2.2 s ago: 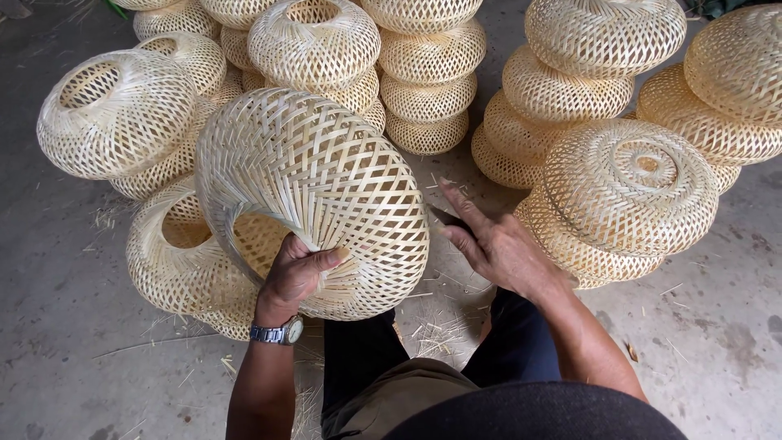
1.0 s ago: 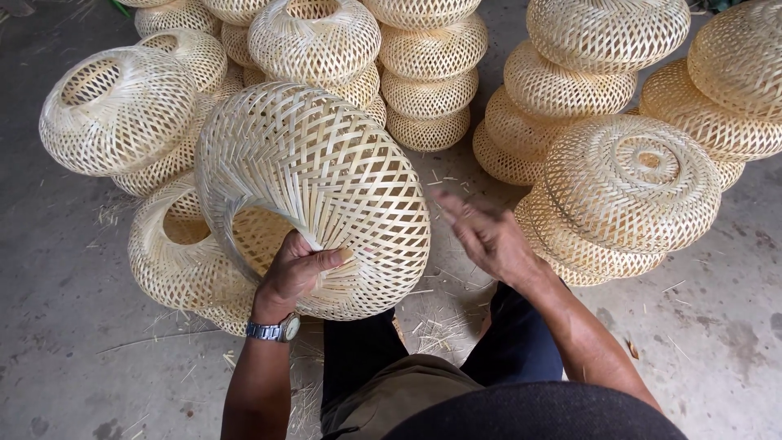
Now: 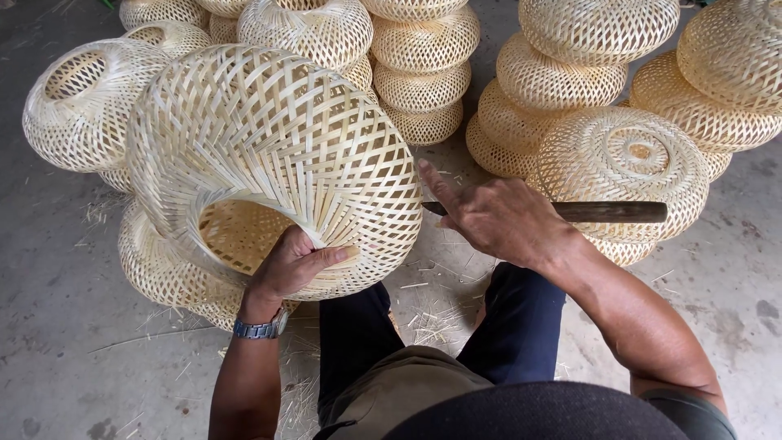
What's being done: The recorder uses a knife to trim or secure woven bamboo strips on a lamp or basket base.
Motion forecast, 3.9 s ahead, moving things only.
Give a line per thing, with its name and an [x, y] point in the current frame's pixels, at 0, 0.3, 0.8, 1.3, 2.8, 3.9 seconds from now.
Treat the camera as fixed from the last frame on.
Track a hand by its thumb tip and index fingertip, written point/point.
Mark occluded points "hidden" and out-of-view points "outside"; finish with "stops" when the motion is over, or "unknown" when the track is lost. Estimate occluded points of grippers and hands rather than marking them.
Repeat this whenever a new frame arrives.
woven bamboo lampshade: [274, 171] [284, 186] [291, 196] [276, 199] [297, 233] [292, 220]
wooden-handled knife: [550, 211] [518, 227] [503, 235] [486, 242] hidden [465, 245]
left hand: [345, 254]/[357, 231] [338, 252]/[349, 230] [330, 247]/[339, 221] [351, 234]/[359, 220] [349, 218]/[350, 201] [346, 223]/[355, 214]
right hand: [439, 229]/[428, 164] [438, 235]/[419, 187] [436, 225]/[416, 192] [407, 247]/[396, 189] [379, 266]/[355, 253] [377, 249]/[353, 204]

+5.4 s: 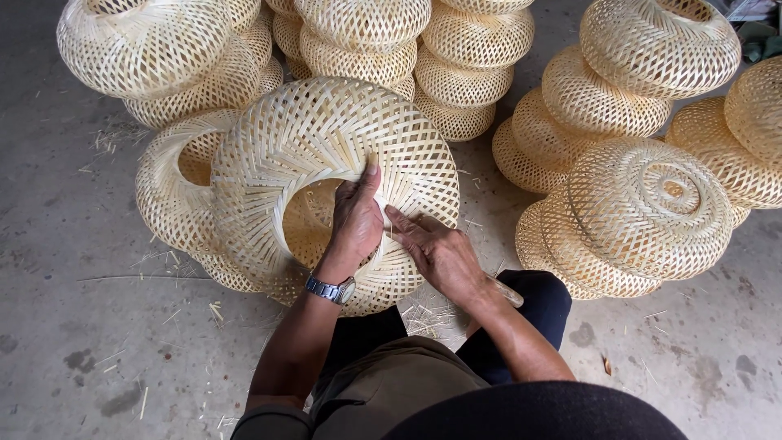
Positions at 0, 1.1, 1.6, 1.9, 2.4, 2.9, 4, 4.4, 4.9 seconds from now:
woven bamboo lampshade: [335, 196] [367, 185] [377, 188] [380, 187] [391, 198] [393, 202] [394, 177] [401, 189] [394, 187]
wooden-handled knife: [470, 269] [472, 265] [477, 255] [470, 249] [487, 247] stops
left hand: [372, 168]/[381, 155] [372, 197]/[387, 192] [378, 188]/[374, 183] [385, 192]/[380, 183] [382, 200]/[383, 186] [384, 204]/[385, 188] [390, 207]/[388, 181] [381, 210]/[382, 188] [387, 219]/[387, 194]
right hand: [399, 244]/[391, 226] [429, 247]/[455, 196] [438, 250]/[463, 212] [432, 251]/[449, 217] [446, 257]/[457, 218] [444, 261]/[455, 227] [446, 257]/[463, 224] [444, 265]/[462, 216] [442, 258]/[463, 222]

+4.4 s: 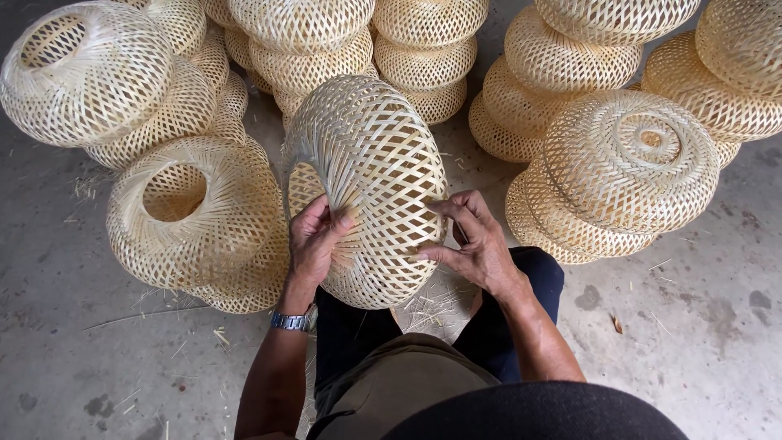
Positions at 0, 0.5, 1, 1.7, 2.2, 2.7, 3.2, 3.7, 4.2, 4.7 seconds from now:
woven bamboo lampshade: [364, 192] [357, 192] [328, 179] [320, 177] [340, 177] [337, 171] [346, 181] [361, 195] [366, 196] [368, 219]
wooden-handled knife: [462, 236] [459, 241] [466, 242] [457, 243] [464, 260] [506, 255] [505, 244] [504, 249] [497, 254] [512, 244]
left hand: [348, 217]/[348, 194] [357, 225]/[354, 198] [368, 226]/[362, 197] [382, 236]/[365, 200] [366, 203]/[354, 185] [348, 212]/[340, 189] [339, 216]/[335, 192] [329, 213]/[332, 192] [332, 213]/[336, 195] [326, 205]/[330, 205]
right hand: [420, 262]/[430, 209] [417, 256]/[433, 214] [433, 229]/[447, 208] [444, 229]/[453, 203] [427, 252]/[455, 205] [464, 224]/[471, 185] [442, 233]/[451, 175] [450, 237]/[432, 207] [440, 253]/[443, 194] [461, 250]/[409, 233]

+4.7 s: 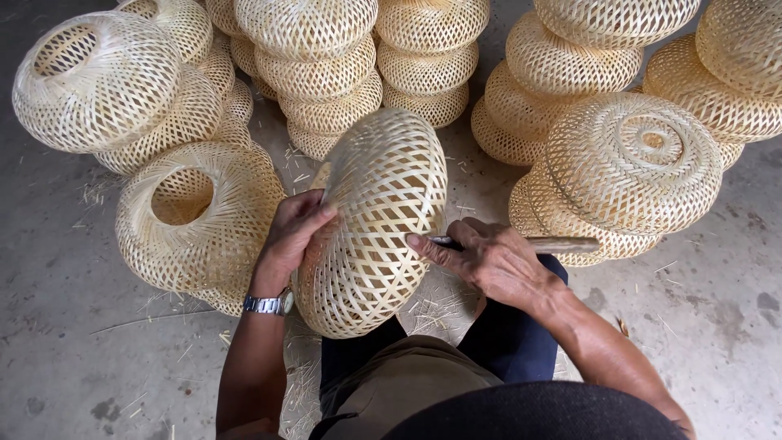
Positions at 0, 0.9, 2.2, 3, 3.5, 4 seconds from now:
woven bamboo lampshade: [371, 222] [374, 209] [388, 229] stops
wooden-handled knife: [513, 244] [490, 253] [533, 252] [507, 254] [490, 256] [529, 223]
left hand: [330, 208]/[333, 209] [320, 188]/[336, 184] [326, 203]/[348, 201] [312, 219]/[329, 208] [313, 217]/[338, 204] [328, 212]/[349, 203]
right hand: [463, 251]/[412, 235] [454, 245]/[467, 191] [470, 245]/[426, 222] [536, 198]/[558, 160] [430, 257]/[411, 209] [470, 225]/[427, 217]

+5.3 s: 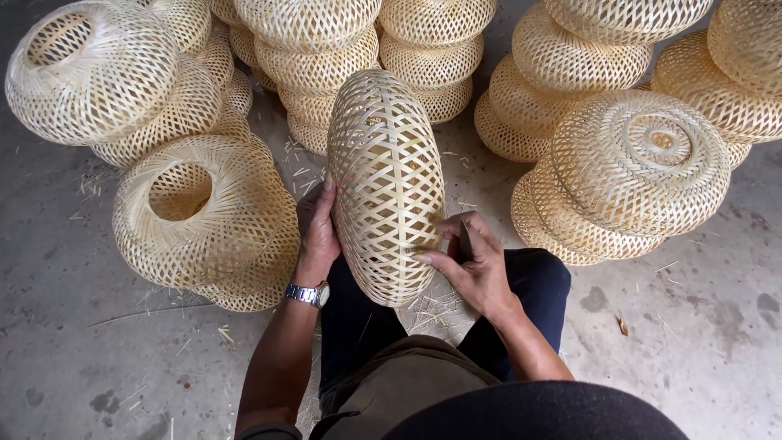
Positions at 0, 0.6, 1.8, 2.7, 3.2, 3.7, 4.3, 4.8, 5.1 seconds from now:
woven bamboo lampshade: [385, 187] [381, 188] [349, 163] [364, 196] [372, 174] [374, 182] [382, 198] [376, 202] [386, 161]
wooden-handled knife: [467, 248] [469, 247] [473, 232] [475, 256] [489, 242] [480, 242] [470, 247] [466, 252] [494, 255]
left hand: [326, 183]/[344, 179] [333, 191]/[343, 189] [344, 171]/[339, 163] [357, 182]/[356, 173] [334, 186]/[332, 189] [360, 177]/[355, 174] [364, 184]/[362, 174] [366, 188]/[363, 178] [348, 184]/[348, 186]
right hand: [423, 262]/[431, 228] [424, 264]/[439, 233] [434, 229]/[444, 204] [440, 253]/[420, 220] [446, 246]/[445, 217] [445, 238]/[446, 212] [437, 252]/[431, 216] [435, 256]/[431, 226] [456, 244]/[465, 214]

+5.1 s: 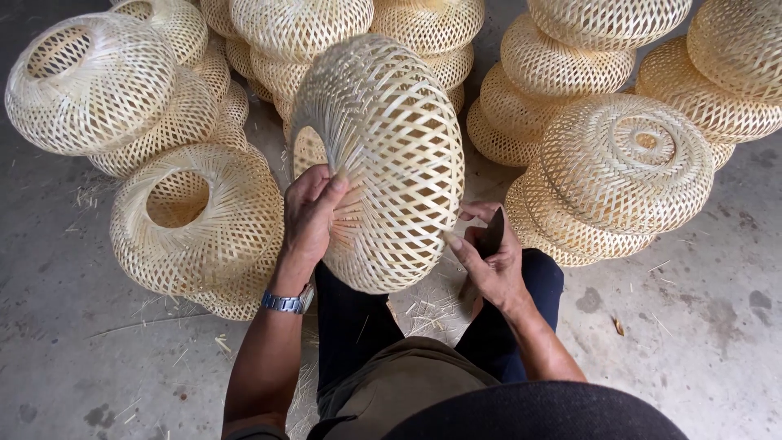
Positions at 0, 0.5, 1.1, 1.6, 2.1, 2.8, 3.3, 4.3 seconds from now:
woven bamboo lampshade: [376, 164] [364, 157] [362, 177] [378, 211] [384, 214] [386, 213] stops
wooden-handled knife: [484, 251] [467, 255] [490, 232] [480, 236] [457, 257] [509, 250] [480, 262] [483, 265]
left hand: [339, 187]/[340, 189] [362, 173]/[353, 165] [356, 191]/[348, 178] [360, 227]/[355, 200] [381, 241]/[370, 202] [378, 249]/[367, 211] [386, 249]/[374, 212] [392, 249]/[382, 215]
right hand: [447, 241]/[455, 212] [450, 218]/[454, 199] [442, 244]/[451, 202] [438, 263]/[443, 227] [429, 281]/[423, 236] [465, 270]/[471, 232] [445, 278]/[438, 237] [423, 274]/[421, 242]

